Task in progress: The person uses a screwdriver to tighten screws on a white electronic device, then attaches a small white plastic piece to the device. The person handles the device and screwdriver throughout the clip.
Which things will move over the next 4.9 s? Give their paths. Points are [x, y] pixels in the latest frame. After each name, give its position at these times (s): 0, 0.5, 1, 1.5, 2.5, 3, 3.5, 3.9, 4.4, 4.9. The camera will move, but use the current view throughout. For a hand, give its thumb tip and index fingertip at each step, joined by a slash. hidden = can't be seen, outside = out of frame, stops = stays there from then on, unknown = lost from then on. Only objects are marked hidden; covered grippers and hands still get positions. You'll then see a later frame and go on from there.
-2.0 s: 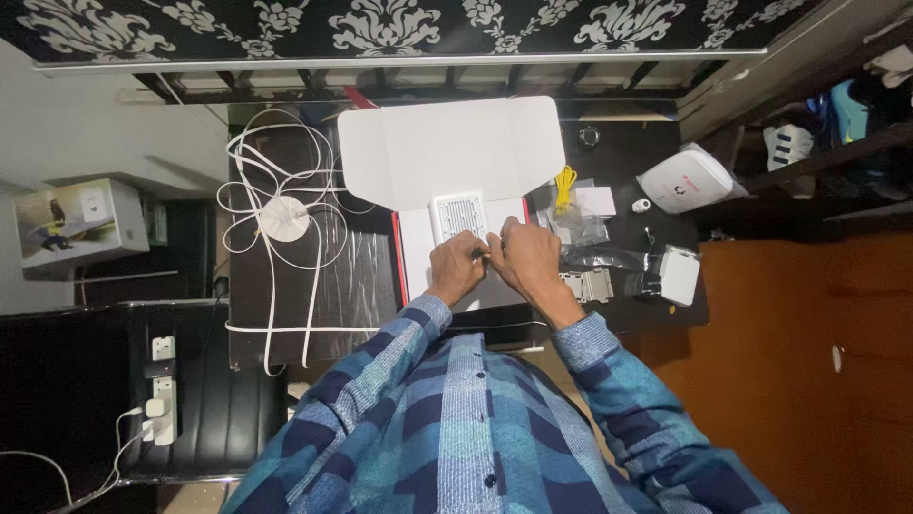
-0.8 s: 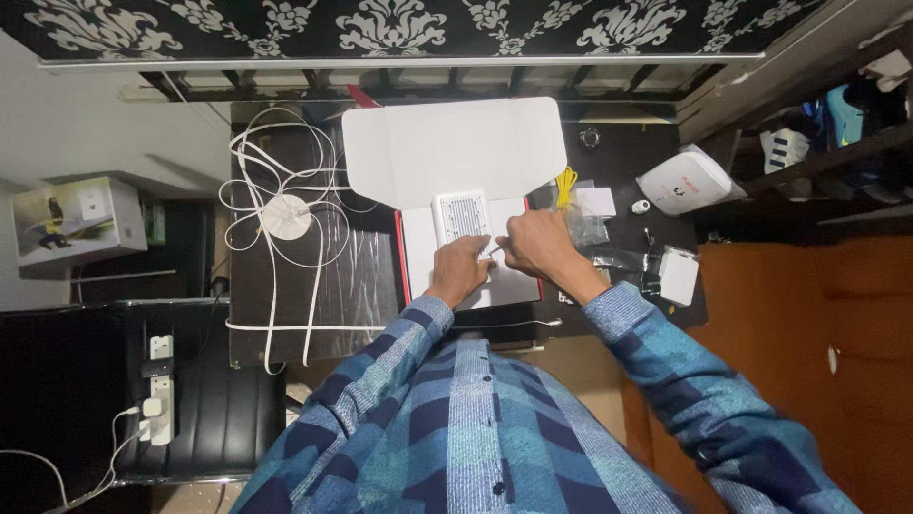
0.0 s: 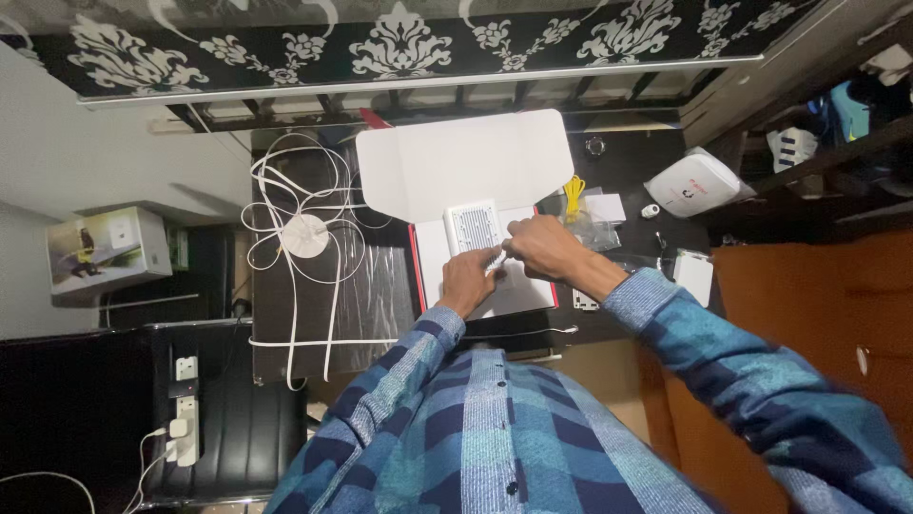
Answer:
left hand: [503, 271]/[499, 250] [503, 272]/[500, 247] [502, 274]/[485, 255] [504, 274]/[489, 268] stops
right hand: [525, 256]/[517, 250] [521, 257]/[508, 221] [513, 249]/[518, 228] [514, 242]/[528, 224] [508, 244]/[527, 223] [509, 244]/[524, 224] [515, 250]/[531, 219] [516, 254]/[530, 212] [513, 248]/[520, 221] [512, 245]/[521, 227]

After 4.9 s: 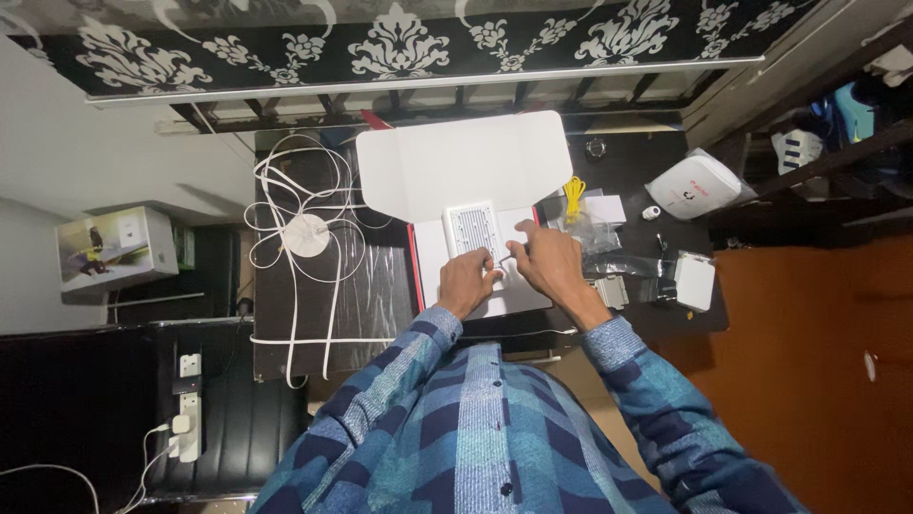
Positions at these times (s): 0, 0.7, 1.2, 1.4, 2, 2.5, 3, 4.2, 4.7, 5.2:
right hand: [509, 245]/[518, 228] [513, 247]/[517, 221] [508, 243]/[522, 225] [515, 248]/[521, 215] [510, 244]/[526, 225] [527, 260]/[512, 217] [520, 252]/[527, 216] [510, 262]/[525, 255] [503, 262]/[509, 261] [504, 260]/[507, 258]

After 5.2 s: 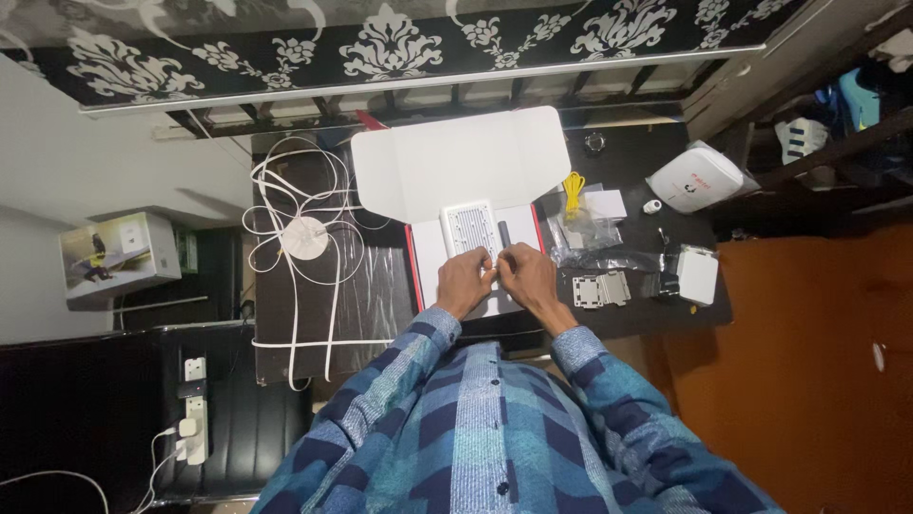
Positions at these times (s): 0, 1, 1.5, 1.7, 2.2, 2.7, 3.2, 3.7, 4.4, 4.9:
black-handled screwdriver: [505, 238] [505, 238] [505, 238] [509, 246] [520, 241] [509, 243] [497, 247] [491, 248] [469, 257] [468, 251]
left hand: [496, 272]/[486, 266] [502, 274]/[490, 269] [499, 276]/[487, 268] [496, 278]/[483, 273] [491, 278]/[480, 271] [478, 289]/[474, 284] [466, 285]/[454, 277] [464, 286]/[450, 280] [449, 277]/[456, 264] [457, 272]/[457, 267]
right hand: [500, 261]/[503, 259] [572, 278]/[574, 277] [513, 266]/[523, 261] [510, 258]/[522, 251] [517, 252]/[527, 259] [500, 254]/[498, 258] [485, 256]/[486, 249] [481, 257]/[482, 252] [455, 262]/[475, 265] [455, 256]/[476, 255]

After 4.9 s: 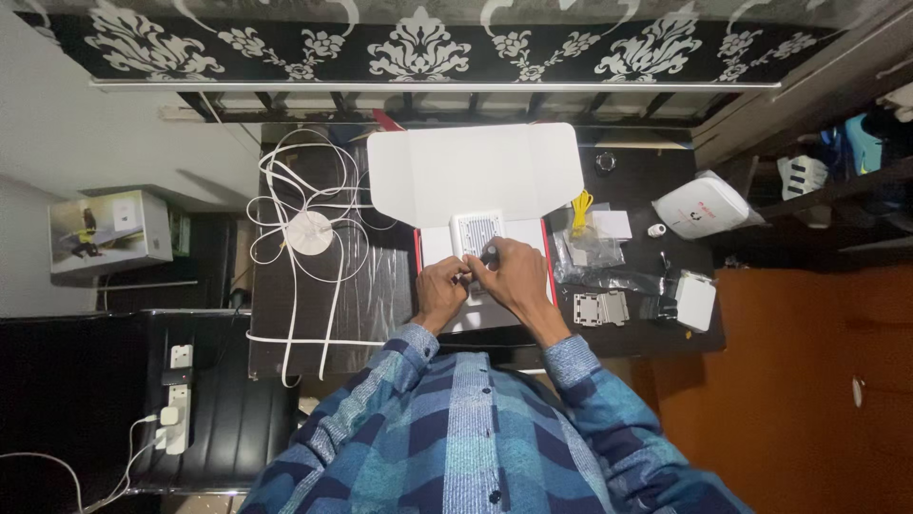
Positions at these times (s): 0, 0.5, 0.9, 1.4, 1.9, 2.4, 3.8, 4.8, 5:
black-handled screwdriver: [486, 256] [472, 260] [459, 261] [449, 262] [447, 260] [458, 271] [483, 272] [484, 269] [487, 264]
white vented electronic device: [479, 247] [477, 245] [471, 242] [462, 240] [466, 241] [470, 248] stops
left hand: [467, 275]/[468, 270] [460, 272]/[465, 267] [459, 272]/[458, 270] [450, 270]/[450, 267] [452, 267]/[448, 266] [461, 284]/[443, 262] [471, 290]/[450, 294] stops
right hand: [470, 259]/[490, 260] [468, 257]/[482, 262] [465, 269]/[474, 260] [454, 271]/[459, 257] [470, 262]/[459, 258] [452, 261]/[461, 247] [480, 262]/[496, 248] [481, 263]/[493, 246] [487, 270]/[494, 225]

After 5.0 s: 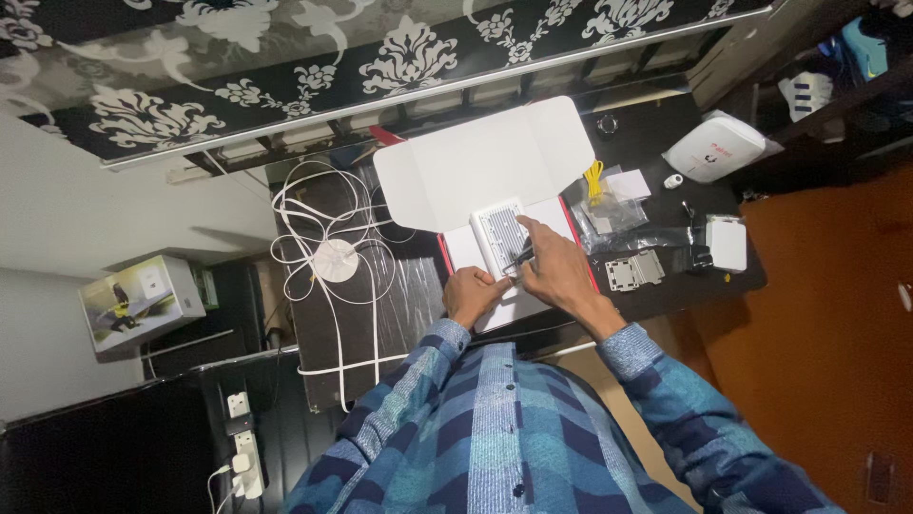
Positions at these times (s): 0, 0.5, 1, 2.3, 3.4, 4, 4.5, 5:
right hand: [524, 261]/[522, 215] [522, 261]/[521, 235] [513, 258]/[523, 242] [516, 264]/[504, 221] [513, 263]/[493, 223] [512, 258]/[496, 218] [507, 254]/[500, 221] [502, 250]/[500, 222]

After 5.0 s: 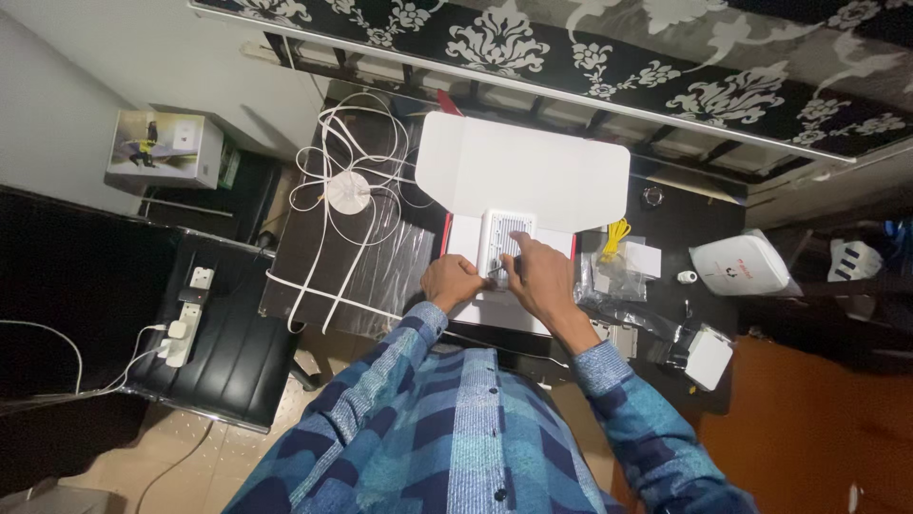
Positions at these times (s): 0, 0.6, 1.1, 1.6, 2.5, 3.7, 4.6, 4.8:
black-handled screwdriver: [511, 264] [516, 260] [518, 261] [520, 254] [541, 268] stops
right hand: [502, 258]/[513, 231] [506, 268]/[513, 230] [507, 265]/[524, 225] [509, 263]/[508, 250] [545, 280]/[554, 275] [496, 283]/[505, 280] [510, 278]/[510, 273] [544, 283]/[543, 280]

